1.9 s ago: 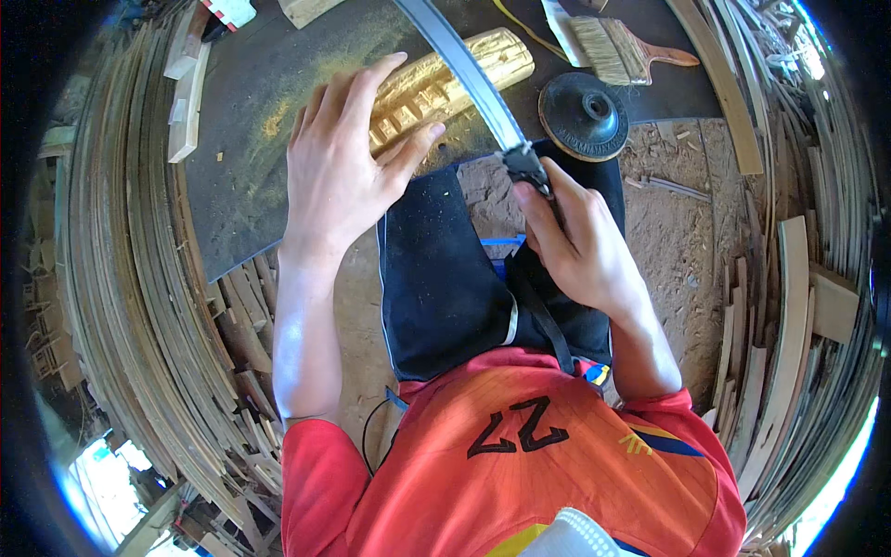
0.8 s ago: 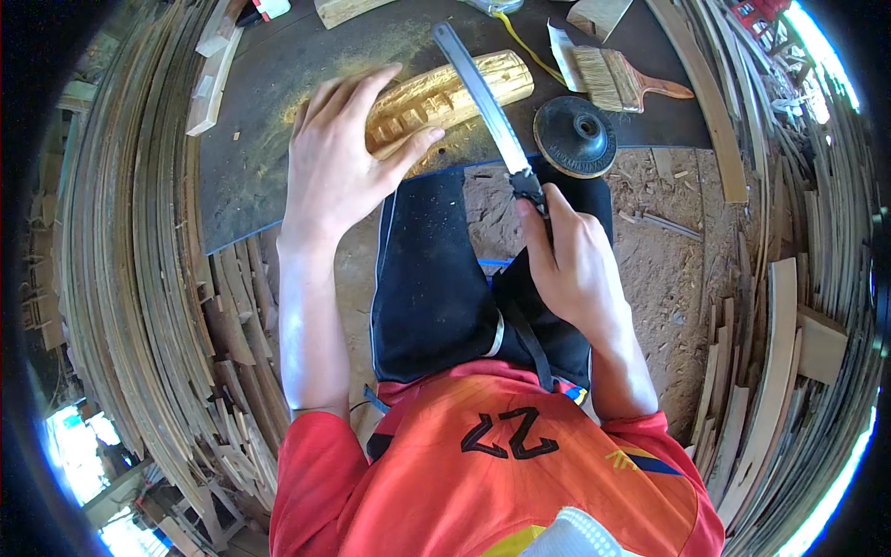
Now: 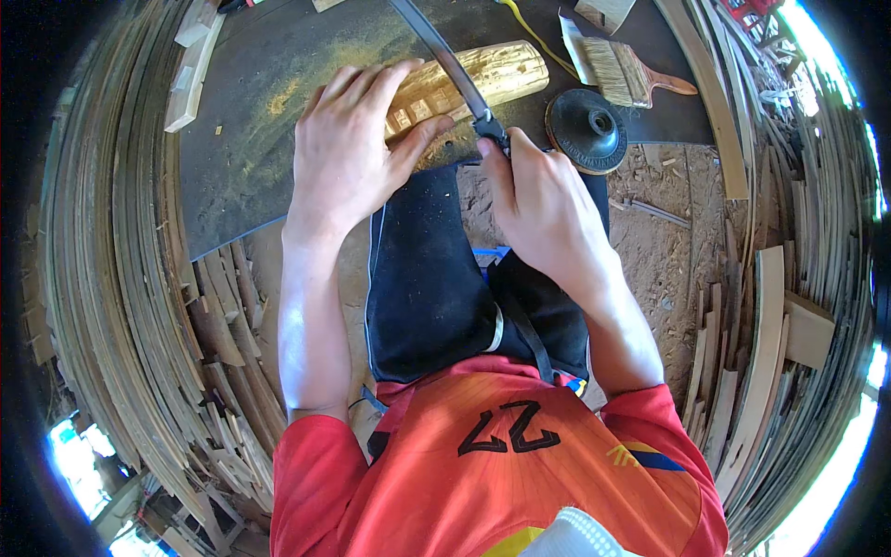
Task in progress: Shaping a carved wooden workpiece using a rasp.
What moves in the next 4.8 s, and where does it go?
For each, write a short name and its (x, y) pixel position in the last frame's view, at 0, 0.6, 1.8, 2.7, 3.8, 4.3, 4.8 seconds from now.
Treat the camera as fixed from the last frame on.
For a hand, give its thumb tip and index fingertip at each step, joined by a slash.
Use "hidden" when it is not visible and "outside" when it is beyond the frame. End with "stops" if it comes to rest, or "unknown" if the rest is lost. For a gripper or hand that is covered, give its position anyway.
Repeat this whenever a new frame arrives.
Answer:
folding hand saw with black handle: (477, 106) (473, 92) (476, 111) (492, 159) (479, 114) (491, 126) (487, 104)
carved yellow wooden workpiece: (445, 88) (442, 90) (449, 92) (446, 83) (456, 85) (464, 85) (461, 96)
left hand: (431, 120)/(412, 63) (435, 121)/(406, 64) (440, 119)/(399, 69) (440, 113)/(388, 74) (444, 113)/(405, 68) (443, 107)/(408, 64) (458, 134)/(413, 89)
right hand: (485, 148)/(513, 173) (488, 138)/(512, 155) (476, 163)/(507, 174) (507, 204)/(527, 207) (488, 164)/(515, 174) (512, 181)/(523, 182) (490, 165)/(516, 168)

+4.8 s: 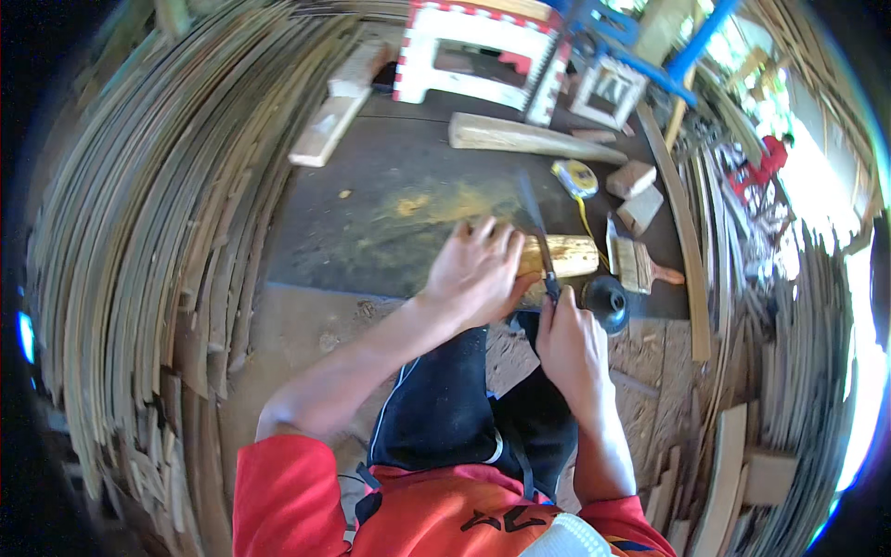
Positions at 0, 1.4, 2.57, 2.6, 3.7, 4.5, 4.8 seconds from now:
folding hand saw with black handle: (547, 265) (523, 280) (583, 281) (585, 279) (618, 211) stops
carved yellow wooden workpiece: (543, 256) (533, 237) (548, 244) (554, 245) (480, 217) (500, 235) (507, 242)
round black sanding disc pad: (604, 302) (604, 302) (604, 302) (604, 302) (604, 302) (623, 377) (673, 380)
left hand: (534, 282)/(512, 238) (520, 255)/(501, 217) (528, 264)/(522, 221) (527, 263)/(521, 219) (478, 225)/(462, 182) (576, 242)/(573, 207) (511, 265)/(491, 205)
right hand: (549, 309)/(563, 315) (535, 322)/(545, 318) (584, 315)/(589, 323) (582, 311)/(588, 317) (627, 391)/(629, 390) (599, 382)/(600, 382) (645, 390)/(649, 389)

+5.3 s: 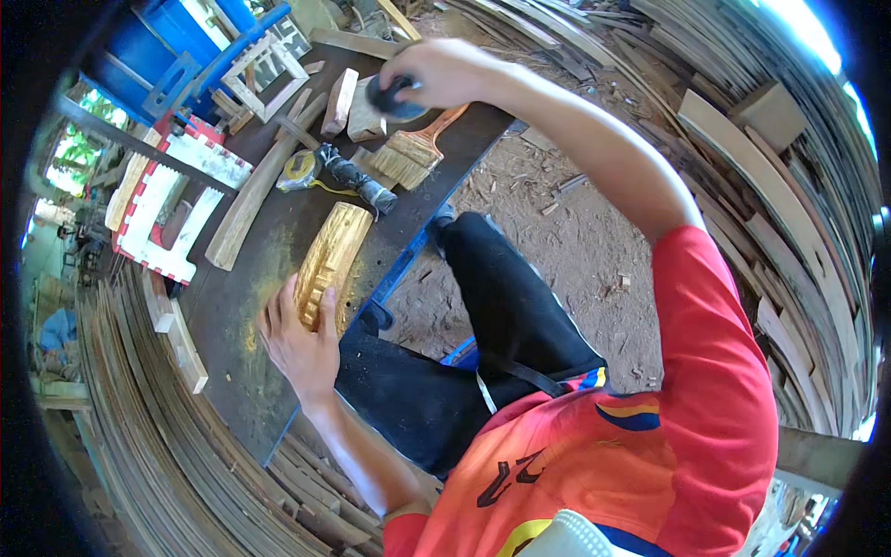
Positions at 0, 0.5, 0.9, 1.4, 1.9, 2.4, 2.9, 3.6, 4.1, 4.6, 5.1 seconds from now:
folding hand saw with black handle: (331, 157) (328, 150) (341, 231) (330, 274) (339, 276) (359, 281) (369, 279) (370, 282) (370, 285) (363, 290) (359, 302)
round black sanding disc pad: (395, 95) (392, 121) stops
right hand: (406, 92)/(394, 80) (328, 164)/(359, 150) (375, 261)/(394, 239) (374, 299)/(391, 285) (382, 304)/(399, 288) (394, 308)/(411, 293) (401, 309)/(405, 278) (402, 312)/(409, 284) (405, 315)/(414, 292) (401, 326)/(410, 301) (409, 349)/(414, 341)

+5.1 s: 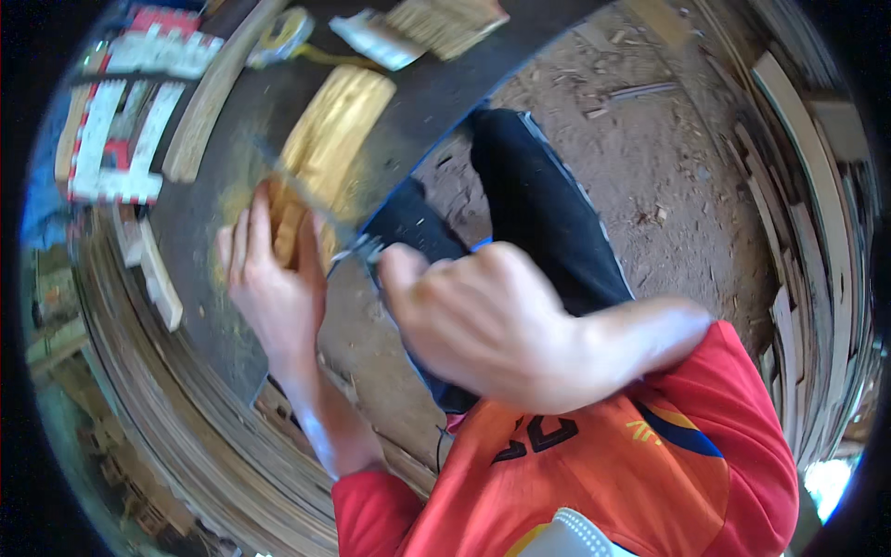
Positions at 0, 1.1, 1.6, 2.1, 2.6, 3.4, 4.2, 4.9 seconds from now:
folding hand saw with black handle: (351, 237) (338, 212) (342, 218) (363, 237) (381, 206) (388, 198) (383, 220) (326, 205)
carved yellow wooden workpiece: (315, 164) (313, 176) (313, 173) (305, 186) (313, 164) (318, 168) (307, 174) (316, 163)
left hand: (303, 223)/(265, 187) (297, 225)/(257, 203) (301, 218)/(254, 201) (310, 218)/(264, 197) (316, 205)/(265, 189) (330, 202)/(277, 183) (317, 204)/(265, 186) (304, 208)/(265, 184)
right hand: (422, 301)/(429, 290) (398, 262)/(404, 237) (401, 259)/(407, 231) (431, 268)/(443, 250) (431, 259)/(456, 237) (426, 245)/(444, 224) (424, 260)/(436, 233) (386, 243)/(399, 226)

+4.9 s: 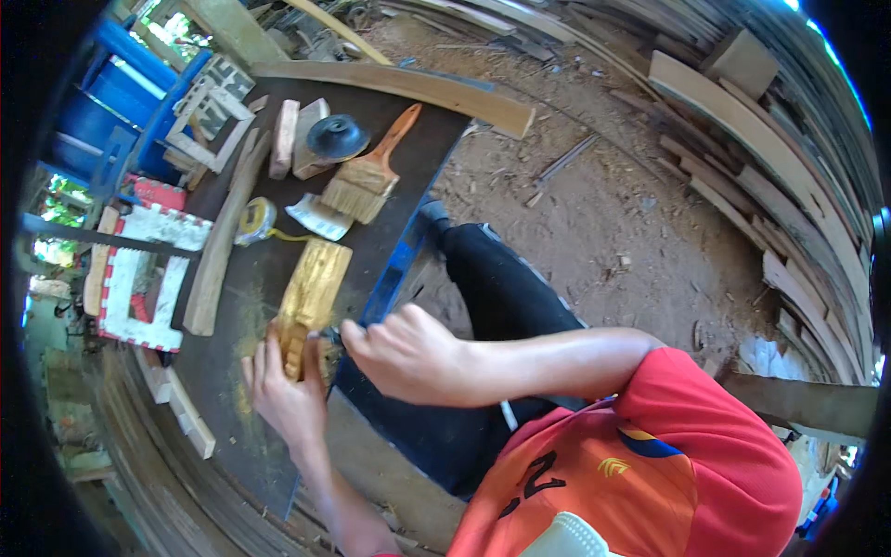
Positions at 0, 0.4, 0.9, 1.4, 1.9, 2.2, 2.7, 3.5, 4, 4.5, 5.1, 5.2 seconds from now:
folding hand saw with black handle: (320, 333) (363, 325) (397, 308) (337, 352) (289, 389) (286, 455) (273, 454) (280, 455) (285, 456) (304, 455) (281, 451) (276, 450)
carved yellow wooden workpiece: (306, 304) (309, 296) (315, 294) (316, 257) (259, 413) (272, 479) (269, 470) (274, 472) (275, 470) (276, 473) (270, 460) (267, 455)
left hand: (304, 339)/(271, 323) (313, 332)/(272, 317) (325, 315)/(280, 309) (334, 286)/(306, 290) (280, 421)/(259, 432) (288, 479)/(267, 493) (294, 475)/(270, 488) (294, 474)/(276, 487) (296, 474)/(277, 488) (299, 480)/(274, 490) (296, 465)/(274, 479) (297, 467)/(274, 479)
right hand: (371, 354)/(377, 340) (404, 353)/(417, 334) (441, 339)/(448, 313) (433, 277)/(430, 258) (329, 397)/(333, 373) (317, 451)/(321, 429) (311, 457)/(317, 434) (314, 451)/(308, 431) (322, 455)/(315, 435) (326, 462)/(327, 442) (318, 455)/(320, 433) (314, 461)/(317, 440)

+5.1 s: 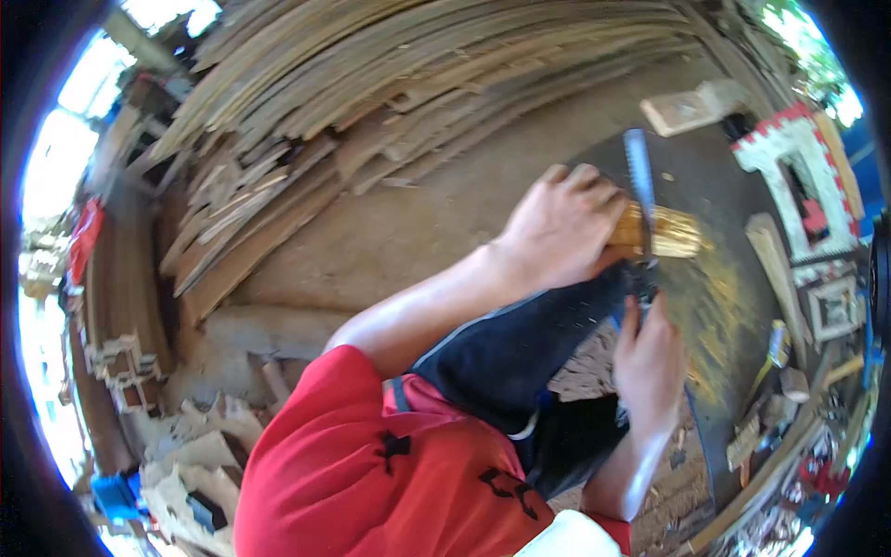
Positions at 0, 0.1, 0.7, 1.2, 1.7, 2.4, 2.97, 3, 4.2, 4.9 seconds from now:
folding hand saw with black handle: (647, 251) (656, 252) (656, 287) (642, 249) (637, 254) (646, 282) (636, 251) (637, 259) (657, 249) (655, 307)
carved yellow wooden workpiece: (646, 230) (656, 236) (631, 218) (630, 218) (626, 218) (638, 226) (633, 228) (634, 229) (645, 233) (649, 233)
left hand: (625, 257)/(616, 203) (623, 256)/(616, 204) (610, 246)/(601, 185) (608, 245)/(602, 185) (609, 244)/(601, 184) (615, 255)/(611, 197) (607, 253)/(606, 195) (609, 253)/(608, 195) (616, 264)/(611, 208) (622, 258)/(614, 200)
right hand: (630, 304)/(642, 315) (628, 294)/(639, 309) (628, 328)/(640, 341) (625, 297)/(635, 311) (627, 301)/(638, 316) (631, 325)/(642, 338) (624, 299)/(636, 311) (626, 309)/(638, 320) (639, 300)/(647, 299) (636, 330)/(645, 325)

